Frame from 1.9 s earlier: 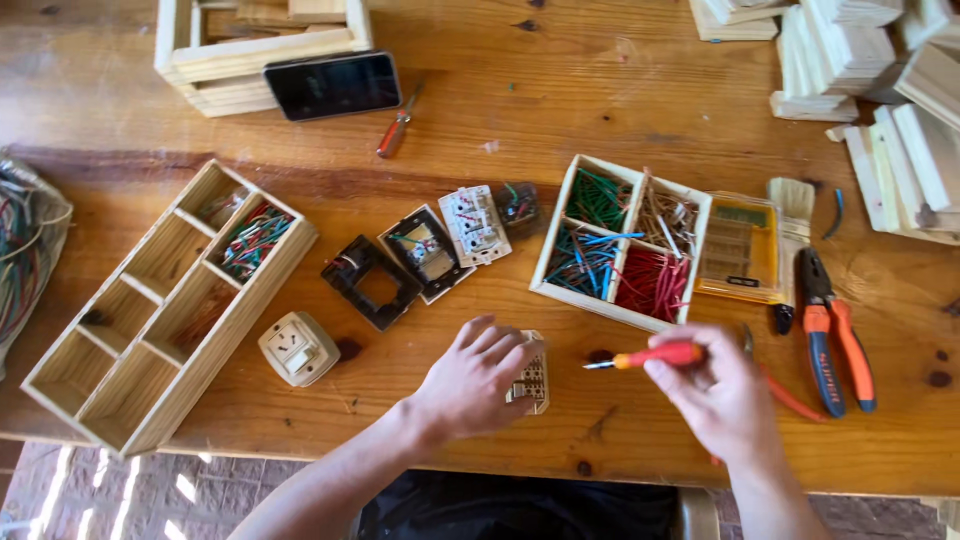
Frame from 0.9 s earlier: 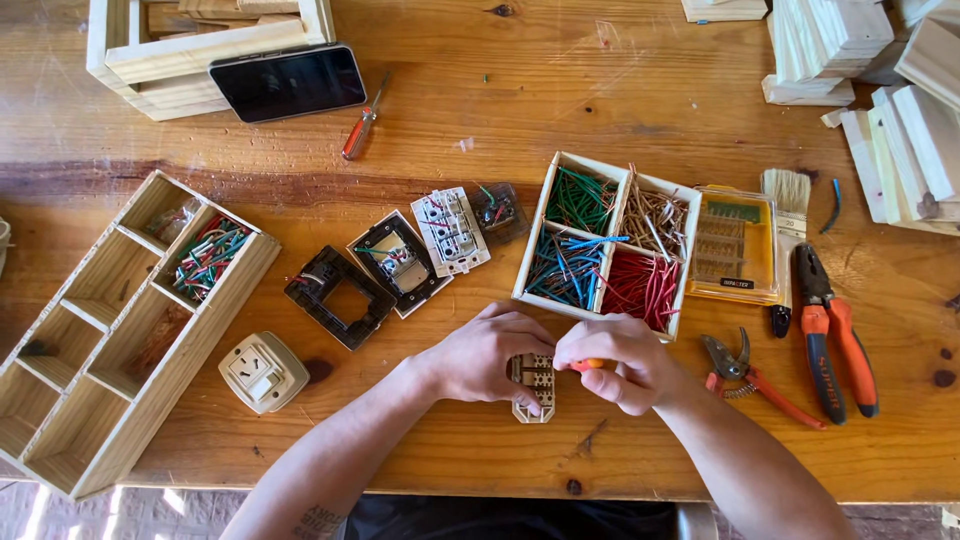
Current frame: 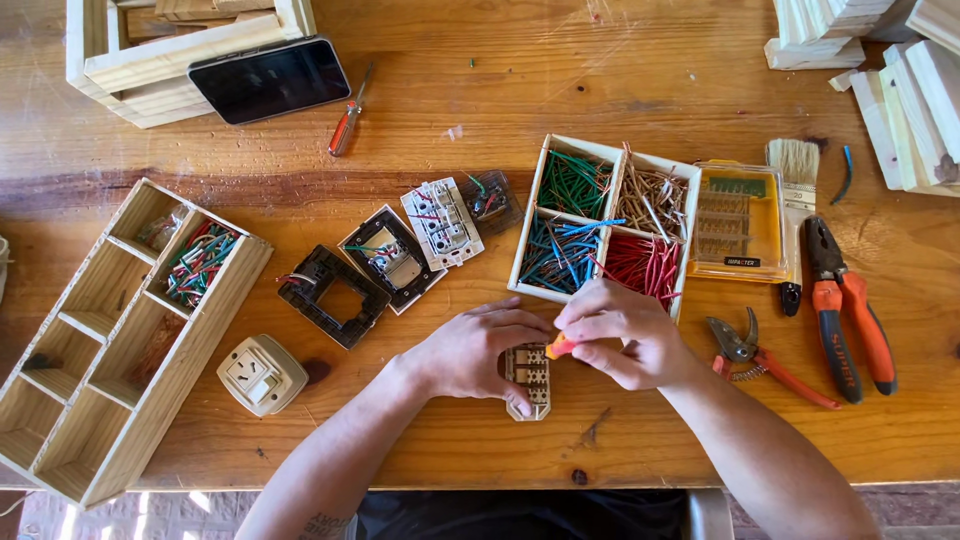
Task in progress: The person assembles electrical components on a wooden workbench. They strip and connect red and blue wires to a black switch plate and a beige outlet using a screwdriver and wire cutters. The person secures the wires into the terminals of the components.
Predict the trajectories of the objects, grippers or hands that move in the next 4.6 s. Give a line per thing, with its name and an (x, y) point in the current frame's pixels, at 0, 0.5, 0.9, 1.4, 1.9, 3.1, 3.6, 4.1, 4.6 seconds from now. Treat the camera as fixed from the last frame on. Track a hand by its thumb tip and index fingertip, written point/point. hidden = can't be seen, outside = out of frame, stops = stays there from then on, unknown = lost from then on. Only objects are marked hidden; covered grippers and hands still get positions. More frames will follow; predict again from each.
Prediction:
red and yellow screwdriver: (561, 347) (561, 345) (565, 342) (565, 336) (564, 345) (555, 345) (557, 359) (551, 368) (560, 364)
left hand: (534, 416)/(545, 340) (522, 409)/(545, 335) (526, 400)/(548, 329) stops
right hand: (578, 355)/(568, 350) (573, 356)/(565, 347) (585, 344)/(566, 334) (563, 347)/(570, 332) (555, 361)/(567, 340) (576, 363)/(558, 357) (581, 360)/(557, 351) (563, 392)/(551, 387) (585, 364)/(564, 361)

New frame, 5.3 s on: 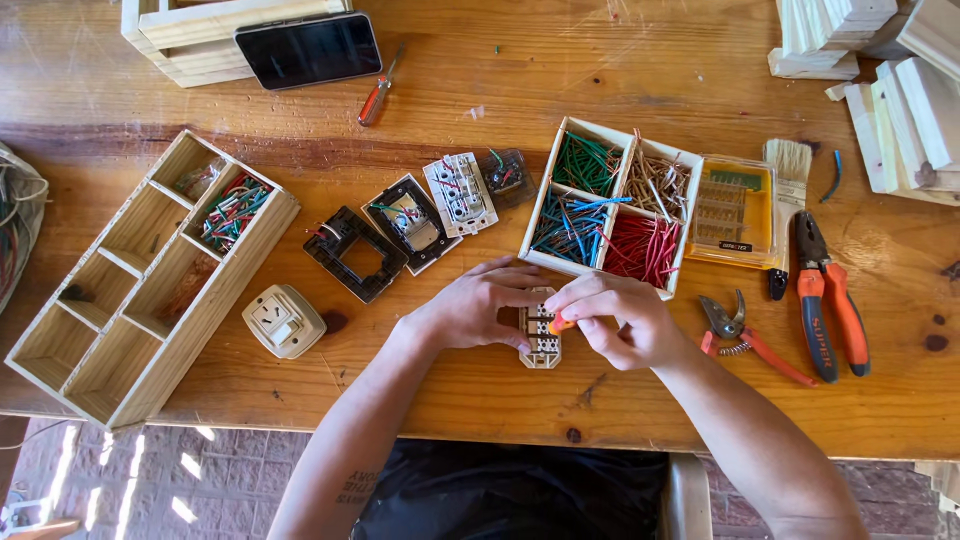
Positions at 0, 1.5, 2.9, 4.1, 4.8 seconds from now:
red and yellow screwdriver: (561, 322) (578, 324) (576, 347) (568, 341) (567, 345)
left hand: (533, 361)/(556, 299) (548, 381)/(549, 302) stops
right hand: (583, 321)/(567, 321) (606, 327)/(591, 323) (583, 367)/(582, 362) (588, 349)/(574, 349) (582, 356)/(565, 357)

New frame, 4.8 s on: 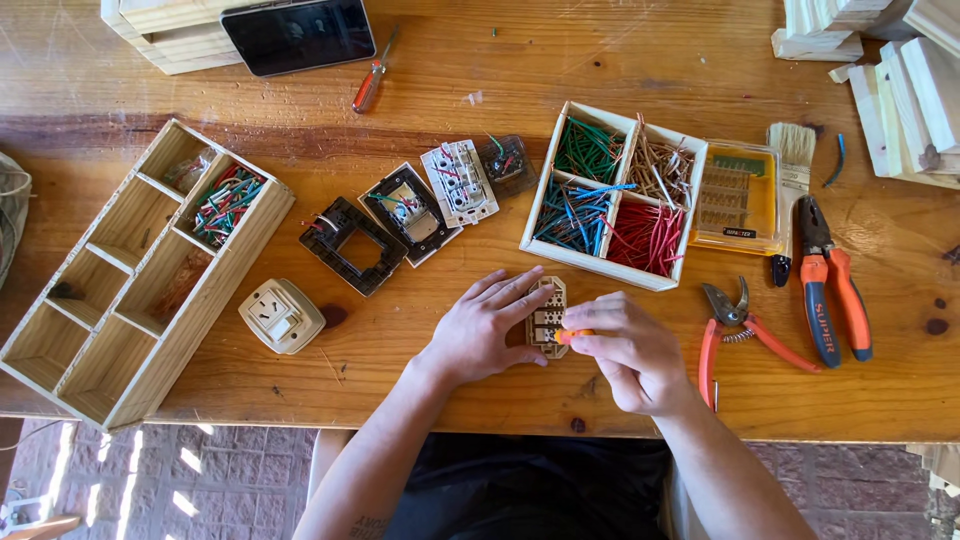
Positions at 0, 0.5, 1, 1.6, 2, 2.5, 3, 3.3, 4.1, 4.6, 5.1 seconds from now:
red and yellow screwdriver: (571, 336) (571, 336) (639, 333) (576, 346) stops
short brown wire: hidden hidden hidden hidden hidden hidden hidden hidden (717, 158) (629, 336) (586, 377)
left hand: (548, 368)/(551, 288) (550, 365)/(552, 288) (548, 364)/(550, 286) (551, 358)/(554, 287) (555, 351)/(551, 289) (552, 314)/(553, 286) (553, 331)/(553, 287) (556, 347)/(556, 288) (558, 346)/(559, 285) (592, 368)/(582, 331) (556, 371)/(553, 372)
right hand: (588, 347)/(571, 349) (576, 348)/(573, 337) (649, 350)/(679, 346) (642, 304)/(648, 303) (702, 147)/(708, 129) (684, 151)/(689, 139) (691, 168)/(690, 173) (699, 171)/(700, 174) (715, 166)/(707, 161) (621, 347)/(622, 339) (615, 377)/(599, 385)

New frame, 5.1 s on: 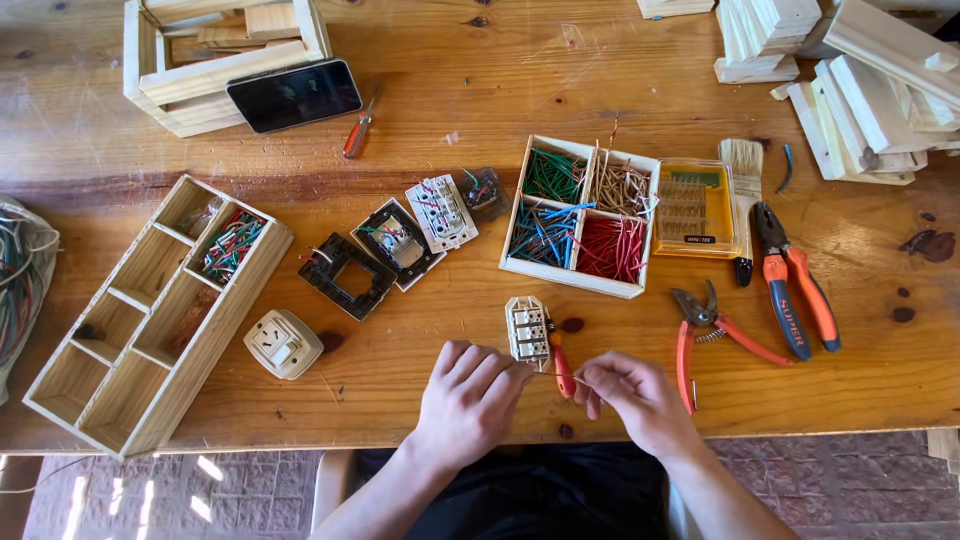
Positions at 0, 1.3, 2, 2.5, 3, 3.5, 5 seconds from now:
left hand: (528, 368)/(526, 370) (547, 391)/(538, 377) (529, 376)/(539, 390) (532, 374)/(528, 378) (536, 375)/(536, 377) (537, 374)/(535, 377) (532, 368)/(529, 370)
right hand: (589, 376)/(577, 385) (563, 390)/(565, 382) (561, 394)/(565, 408) (563, 396)/(556, 376) (558, 394)/(568, 385) (569, 378)/(570, 396) (562, 391)/(565, 360)

